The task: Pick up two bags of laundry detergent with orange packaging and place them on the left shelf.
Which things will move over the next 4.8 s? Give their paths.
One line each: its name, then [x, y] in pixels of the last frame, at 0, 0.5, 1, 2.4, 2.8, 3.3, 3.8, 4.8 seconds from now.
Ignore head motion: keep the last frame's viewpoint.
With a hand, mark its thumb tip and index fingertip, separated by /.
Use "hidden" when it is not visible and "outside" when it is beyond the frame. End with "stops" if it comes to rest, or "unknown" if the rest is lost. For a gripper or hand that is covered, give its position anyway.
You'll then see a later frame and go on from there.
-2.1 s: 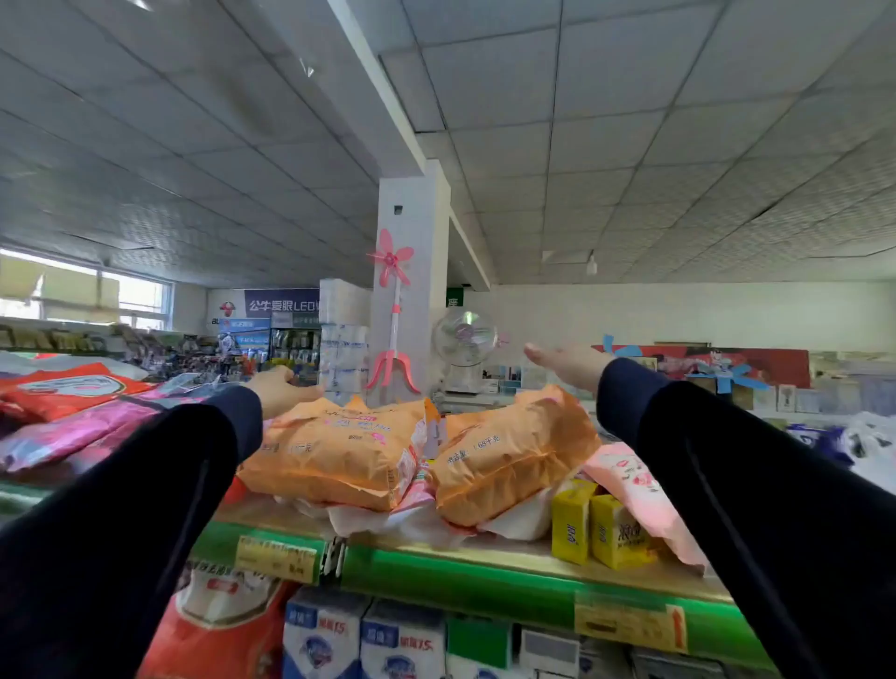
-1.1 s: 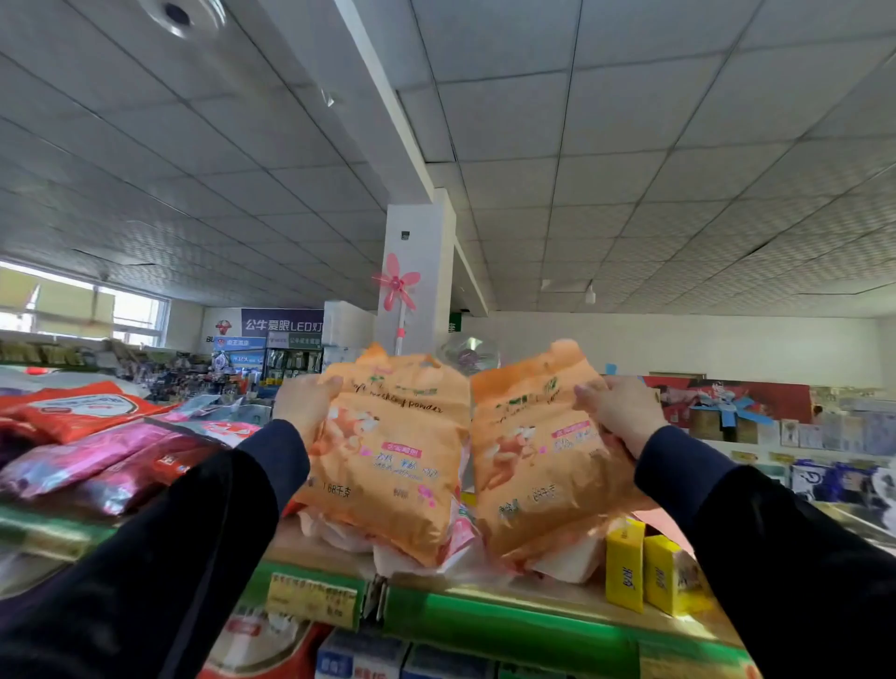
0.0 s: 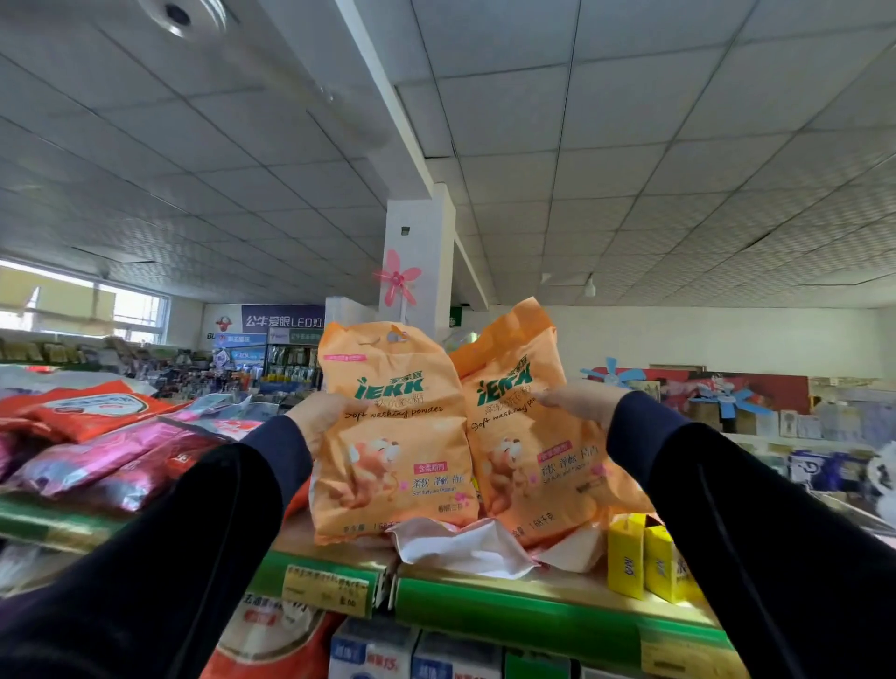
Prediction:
orange washing powder bag: [389, 434] [391, 428] [359, 392] hidden hidden hidden hidden hidden
orange washing powder bag: [532, 427] [530, 426] [565, 374] hidden hidden hidden hidden hidden
left hand: [370, 410]/[373, 411] [369, 406]/[364, 408] [327, 360]/[302, 376] unknown
right hand: [533, 392]/[542, 412] [544, 394]/[554, 409] [586, 347]/[576, 373] unknown

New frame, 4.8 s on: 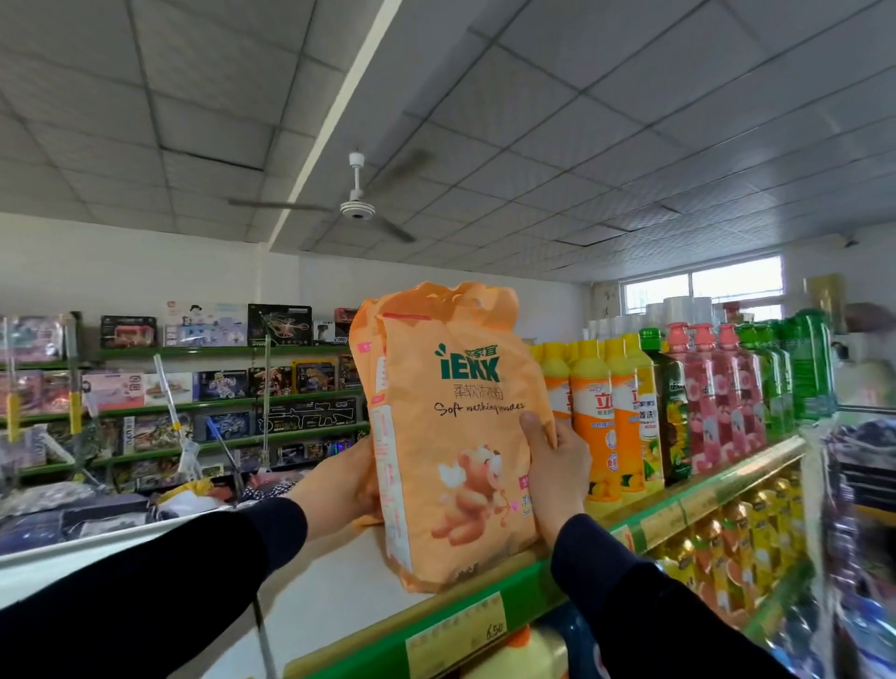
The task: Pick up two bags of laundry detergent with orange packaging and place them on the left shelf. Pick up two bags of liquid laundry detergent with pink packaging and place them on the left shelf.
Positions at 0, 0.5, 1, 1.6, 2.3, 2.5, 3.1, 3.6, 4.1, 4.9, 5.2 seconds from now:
orange washing powder bag: [365, 389] [362, 430] [403, 439] [403, 439] [383, 412] [381, 412] [377, 412] [365, 372] [365, 372] hidden hidden
orange washing powder bag: [459, 437] [461, 434] [466, 434] [475, 427] [476, 430] [478, 431] [476, 430] [471, 428] [469, 432] [475, 576] hidden
left hand: [393, 499]/[399, 430] [379, 348]/[403, 364] [394, 322]/[404, 340] [369, 319]/[379, 327] [400, 510]/[408, 444] [400, 504]/[403, 440] [397, 427]/[407, 406] [441, 423]/[382, 390] [452, 441]/[367, 372] unknown
right hand: [532, 410]/[521, 432] [531, 363]/[519, 372] [498, 318]/[492, 324] [528, 326]/[530, 305] [495, 480]/[571, 410] [497, 493]/[574, 414] [526, 448]/[570, 406] [532, 428]/[549, 422] [552, 433]/[588, 408] unknown

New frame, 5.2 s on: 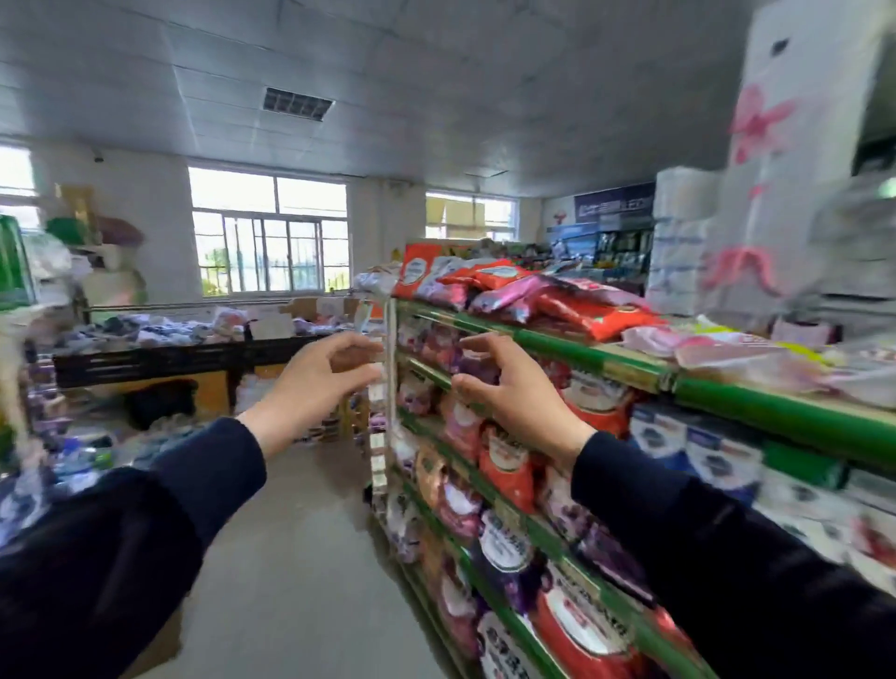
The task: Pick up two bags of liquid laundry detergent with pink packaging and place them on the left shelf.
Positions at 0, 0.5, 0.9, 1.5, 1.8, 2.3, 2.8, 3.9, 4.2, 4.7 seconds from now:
pink and yellow detergent pouch: [735, 357] [735, 357] [735, 357] [735, 357] [735, 357] [735, 357] [739, 348] [737, 306] [736, 279] [747, 288]
pink and yellow detergent pouch: hidden hidden hidden [665, 348] [665, 348] [665, 348] [670, 339] [666, 299] [669, 277] [670, 288]
left hand: [382, 368]/[387, 349] [702, 365]/[708, 347] [786, 332]/[780, 317] [732, 306]/[716, 299] [709, 307]/[696, 303] [708, 315]/[687, 311] [710, 318]/[697, 326] [712, 253]/[713, 241] [702, 234]/[683, 223] [687, 290]/[681, 298]
right hand: [453, 376]/[463, 344] [756, 381]/[755, 353] [845, 328]/[845, 311] [790, 299]/[779, 305] [780, 320]/[787, 335] [841, 333]/[845, 344] [803, 343]/[804, 348] [787, 293]/[787, 300] [805, 250]/[809, 254] [785, 297]/[793, 306]

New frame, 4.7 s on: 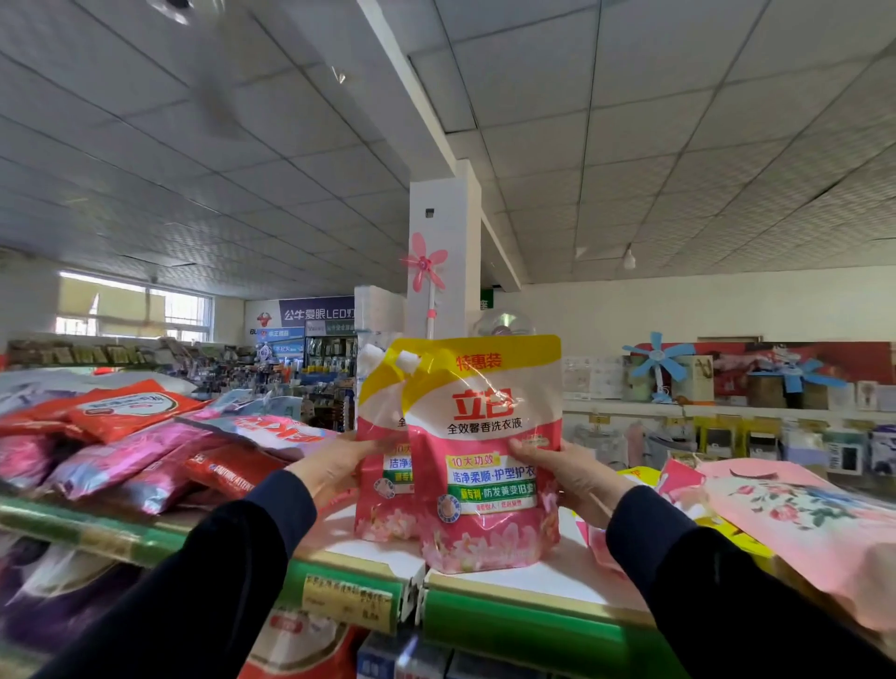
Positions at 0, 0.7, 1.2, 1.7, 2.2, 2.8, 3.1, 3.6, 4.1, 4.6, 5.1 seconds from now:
pink and yellow detergent pouch: [483, 452] [515, 432] [459, 438] outside hidden hidden hidden hidden hidden hidden hidden
pink and yellow detergent pouch: [384, 445] [383, 423] [237, 421] hidden hidden hidden hidden hidden hidden hidden hidden
left hand: [402, 438]/[395, 444] [374, 408]/[372, 414] [200, 405]/[190, 421] unknown
right hand: [509, 447]/[510, 450] [526, 424]/[522, 434] [479, 427]/[452, 432] outside unknown

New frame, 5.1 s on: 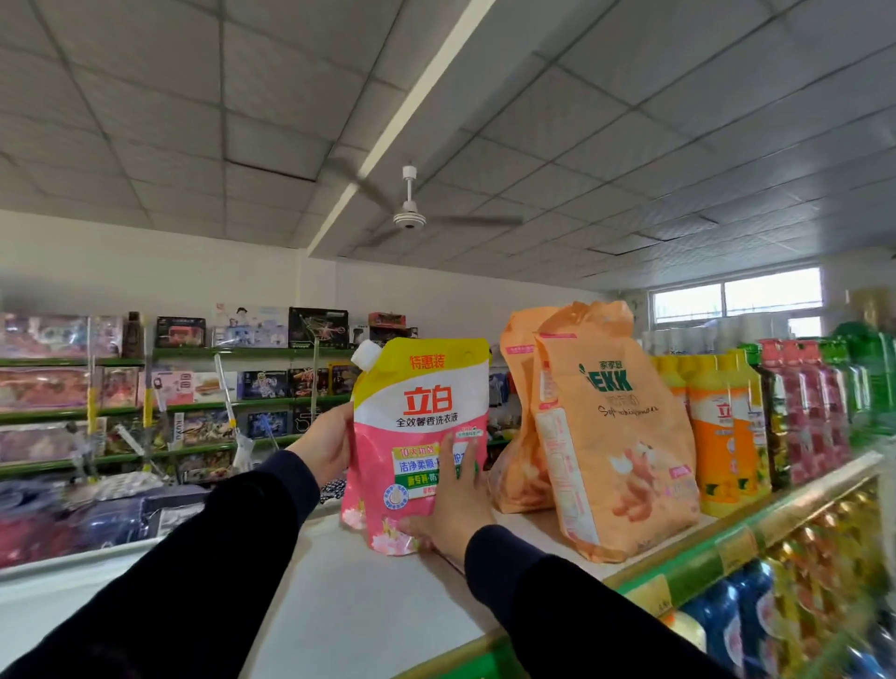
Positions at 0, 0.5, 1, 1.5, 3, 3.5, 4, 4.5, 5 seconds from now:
pink and yellow detergent pouch: [350, 455] [353, 474] [353, 474] [353, 474] hidden hidden hidden hidden hidden
left hand: [366, 402]/[385, 410] [388, 396]/[372, 397] [388, 408]/[360, 401] [392, 413]/[329, 378] unknown
right hand: [396, 518]/[455, 428] [440, 432]/[466, 403] [443, 436]/[475, 408] [455, 442]/[466, 418] unknown

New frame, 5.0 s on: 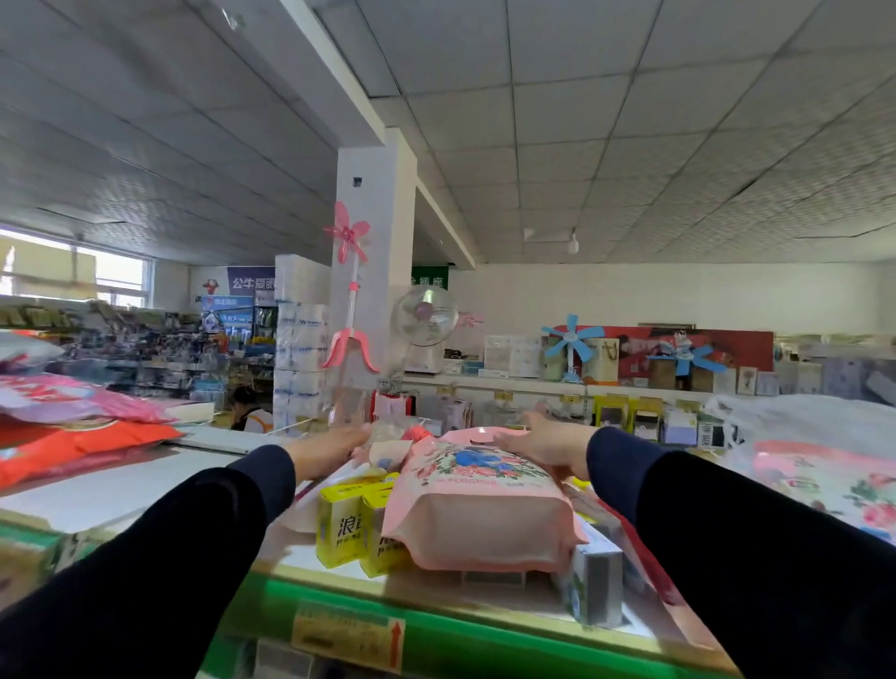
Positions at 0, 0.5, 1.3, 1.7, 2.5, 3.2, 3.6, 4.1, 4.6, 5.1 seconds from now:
pink and yellow detergent pouch: [343, 479] [338, 479] [354, 466] [294, 379] [191, 416] [145, 376] outside hidden hidden hidden
pale pink floral detergent pouch: [483, 494] [487, 488] [486, 475] [431, 431] [384, 434] [348, 400] [168, 423] hidden hidden hidden
left hand: [378, 421]/[383, 443] [354, 448]/[352, 450] [361, 447]/[369, 444] [257, 317]/[252, 300] [167, 382]/[176, 386] [122, 351]/[119, 354] outside unknown
right hand: [487, 432]/[522, 411] [500, 426]/[538, 405] [515, 402]/[517, 393] [466, 314]/[466, 309] [435, 326]/[434, 321] [381, 349]/[382, 362] [224, 355]/[212, 374] unknown

